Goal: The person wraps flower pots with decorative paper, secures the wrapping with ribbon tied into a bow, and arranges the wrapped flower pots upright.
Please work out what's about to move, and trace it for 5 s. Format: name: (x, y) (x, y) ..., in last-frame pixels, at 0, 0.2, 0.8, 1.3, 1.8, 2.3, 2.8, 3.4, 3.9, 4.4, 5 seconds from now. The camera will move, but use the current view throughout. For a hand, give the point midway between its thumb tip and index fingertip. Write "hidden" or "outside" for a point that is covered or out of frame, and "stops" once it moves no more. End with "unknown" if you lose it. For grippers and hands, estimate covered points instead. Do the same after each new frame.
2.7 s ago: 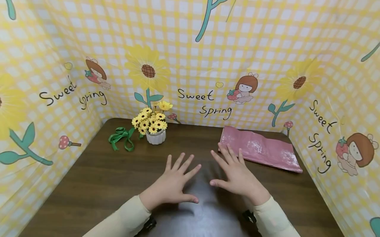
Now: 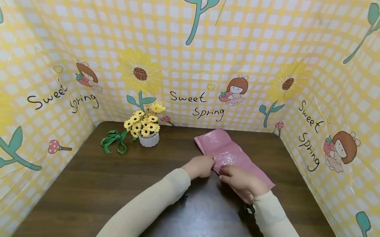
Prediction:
pink wrapping paper: (232, 160) (225, 167) (218, 170) (218, 171) (219, 171) (219, 169) (219, 171) (219, 173) (216, 172) (201, 168) (199, 170)
left hand: (203, 169) (199, 165) (197, 161) (197, 162) (198, 161) (198, 161) (215, 153) (229, 153) (211, 136) (173, 131) (158, 155)
right hand: (214, 171) (223, 162) (222, 173) (234, 170) (232, 165) (228, 167) (226, 168) (226, 169) (222, 173) (224, 173) (229, 171)

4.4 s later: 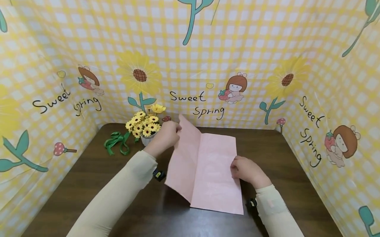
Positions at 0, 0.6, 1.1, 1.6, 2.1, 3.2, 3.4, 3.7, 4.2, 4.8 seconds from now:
pink wrapping paper: (202, 166) (200, 168) (200, 170) (200, 169) (199, 164) (197, 159) stops
left hand: (174, 131) (160, 154) (158, 160) (161, 166) (161, 161) (160, 156) (158, 154) (143, 144) (145, 134) (149, 132)
right hand: (225, 171) (230, 169) (230, 169) (230, 169) (228, 164) (222, 159) stops

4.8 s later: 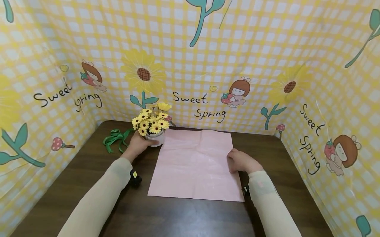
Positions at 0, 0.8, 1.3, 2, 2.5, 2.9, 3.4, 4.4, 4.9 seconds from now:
white pot of yellow flowers: (153, 126) (158, 111) (182, 124) (204, 140) (201, 142) (201, 141) (212, 140) (224, 145) (228, 149)
left hand: (149, 132) (158, 118) (181, 131) (196, 147) (196, 150) (193, 151) (197, 148) (204, 147) (207, 147)
right hand: (221, 163) (222, 163) (222, 163) (222, 163) (222, 163) (221, 164) (221, 163) (221, 162) (228, 172)

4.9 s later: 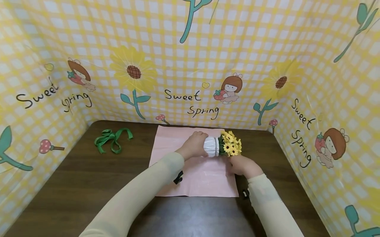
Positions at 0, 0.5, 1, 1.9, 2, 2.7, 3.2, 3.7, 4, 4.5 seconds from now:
pink wrapping paper: (192, 161) (192, 161) (192, 161) (192, 161) (191, 160) (191, 160) (189, 160) (187, 160) (187, 162) (182, 163)
white pot of yellow flowers: (221, 145) (217, 147) (216, 145) (215, 147) (214, 146) (214, 147) (214, 147) (212, 148) (212, 148) (204, 150)
left hand: (201, 145) (202, 145) (202, 144) (174, 160) (174, 160) (169, 158) (149, 147) (149, 147) (149, 145) (152, 142)
right hand: (223, 169) (206, 143) (202, 144) (203, 147) (202, 147) (200, 146) (200, 146) (201, 146) (202, 147) (191, 150)

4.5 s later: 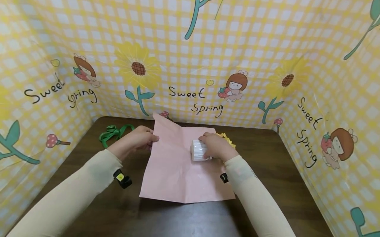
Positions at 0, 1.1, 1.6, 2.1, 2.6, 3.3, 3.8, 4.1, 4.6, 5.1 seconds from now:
pink wrapping paper: (185, 161) (189, 164) (189, 164) (190, 161) (188, 163) (190, 163) (194, 163) (194, 163) (197, 161) (194, 156)
white pot of yellow flowers: (207, 148) (204, 151) (204, 152) (205, 153) (211, 161) (211, 161) (217, 160) (217, 157) (216, 147) (204, 134)
left hand: (155, 139) (192, 136) (194, 140) (182, 145) (183, 148) stops
right hand: (195, 148) (184, 148) (182, 143) (183, 145) (192, 141) (205, 147) (205, 143) (204, 143) (203, 139) (189, 144)

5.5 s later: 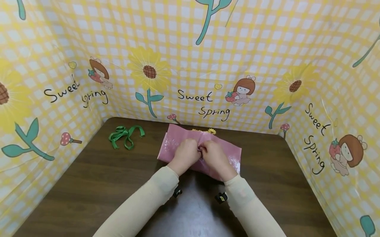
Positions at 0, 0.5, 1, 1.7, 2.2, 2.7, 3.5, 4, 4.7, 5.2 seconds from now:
left hand: (191, 151) (170, 138) (161, 149) (154, 167) unknown
right hand: (194, 148) (189, 151) (190, 151) (189, 151) (190, 150) (191, 150) (230, 149) (233, 156) (205, 143) (192, 147)

